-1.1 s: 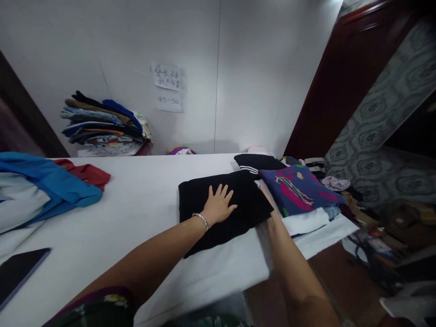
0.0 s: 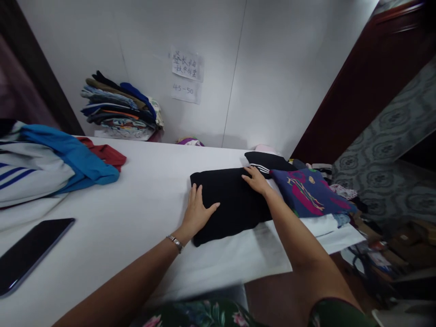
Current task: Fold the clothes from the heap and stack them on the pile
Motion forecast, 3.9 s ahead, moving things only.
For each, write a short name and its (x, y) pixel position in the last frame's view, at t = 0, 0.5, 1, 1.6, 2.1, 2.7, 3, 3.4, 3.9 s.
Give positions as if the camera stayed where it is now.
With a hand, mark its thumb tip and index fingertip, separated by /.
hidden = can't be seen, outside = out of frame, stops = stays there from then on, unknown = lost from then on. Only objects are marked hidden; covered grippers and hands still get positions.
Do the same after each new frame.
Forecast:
black garment: (228, 202) (226, 205) (226, 203) (227, 202) (229, 203) (201, 206) stops
left hand: (217, 202)/(201, 184) (222, 214)/(229, 206) (222, 213)/(229, 205) (219, 211)/(226, 202) (209, 196)/(202, 184) (181, 191)/(179, 188) (180, 191)/(169, 178) (201, 210)/(201, 194) (201, 211)/(201, 196)
right hand: (242, 175)/(244, 168) (234, 175)/(235, 173) (229, 179)/(231, 171) (243, 191)/(240, 185) (273, 209)/(269, 204) (244, 214)/(245, 212) (245, 210)/(252, 200) (240, 200)/(245, 210) (214, 201)/(218, 184)

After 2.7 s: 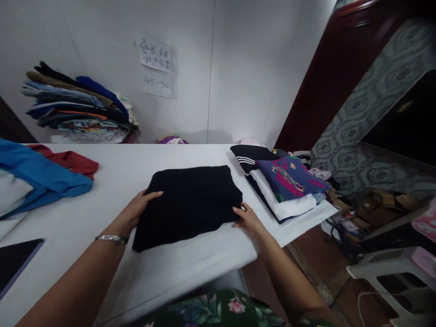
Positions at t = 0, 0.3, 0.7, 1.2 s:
left hand: (167, 193)/(165, 190) (166, 192)/(152, 180) (191, 209)/(189, 193) (191, 209)/(190, 194)
right hand: (234, 206)/(236, 204) (235, 202)/(241, 192) (230, 193)/(235, 202) (203, 197)/(206, 181)

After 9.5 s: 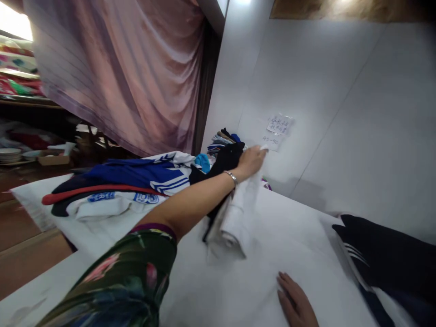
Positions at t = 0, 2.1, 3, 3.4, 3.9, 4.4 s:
white hoodie with black sleeves and hood: (235, 200) (281, 262) (272, 251) (275, 263) stops
left hand: (265, 150)/(263, 157) (263, 234)/(259, 233) (251, 223)/(251, 222) (231, 206)/(231, 205) (240, 220)/(246, 215) (238, 213)/(238, 206)

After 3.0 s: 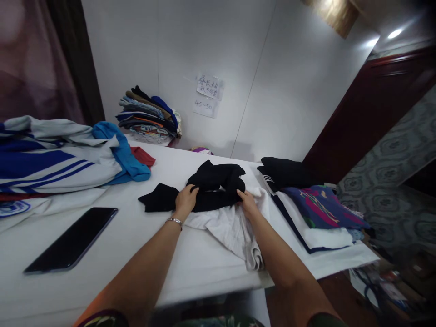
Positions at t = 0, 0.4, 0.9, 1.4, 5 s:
left hand: (196, 187)/(196, 187) (170, 179)/(170, 179) (183, 189)/(189, 182) (180, 183)/(178, 177) (180, 181)/(180, 180)
right hand: (237, 189)/(236, 189) (276, 204)/(268, 203) (271, 203)/(266, 203) (272, 189)/(274, 183) (251, 183)/(250, 182)

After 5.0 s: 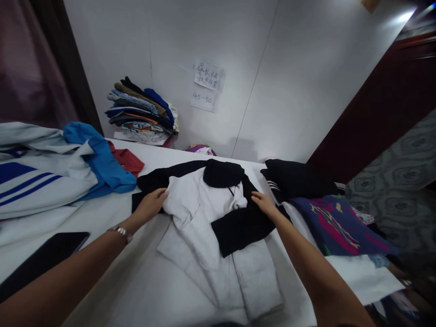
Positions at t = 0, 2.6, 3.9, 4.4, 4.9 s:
white hoodie with black sleeves and hood: (211, 223) (204, 237) (199, 229) (200, 231) (192, 229)
right hand: (252, 195)/(252, 193) (285, 227)/(281, 223) (247, 194)/(247, 188) (254, 199)/(259, 195) (245, 193)/(246, 193)

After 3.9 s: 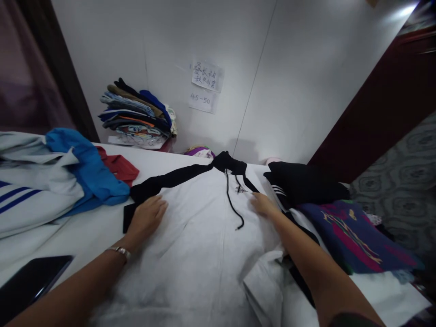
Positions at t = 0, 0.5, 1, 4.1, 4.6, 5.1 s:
white hoodie with black sleeves and hood: (201, 241) (202, 243) (193, 242) (186, 257) (191, 255) (195, 239)
left hand: (165, 205)/(166, 201) (165, 190)/(154, 185) (135, 186)/(121, 185) (179, 321)/(188, 272) (181, 320)/(185, 288) (202, 216)/(192, 212)
right hand: (251, 200)/(251, 193) (259, 205)/(264, 200) (249, 198)/(250, 198) (239, 279)/(240, 286) (238, 243)/(241, 231) (226, 189)/(230, 192)

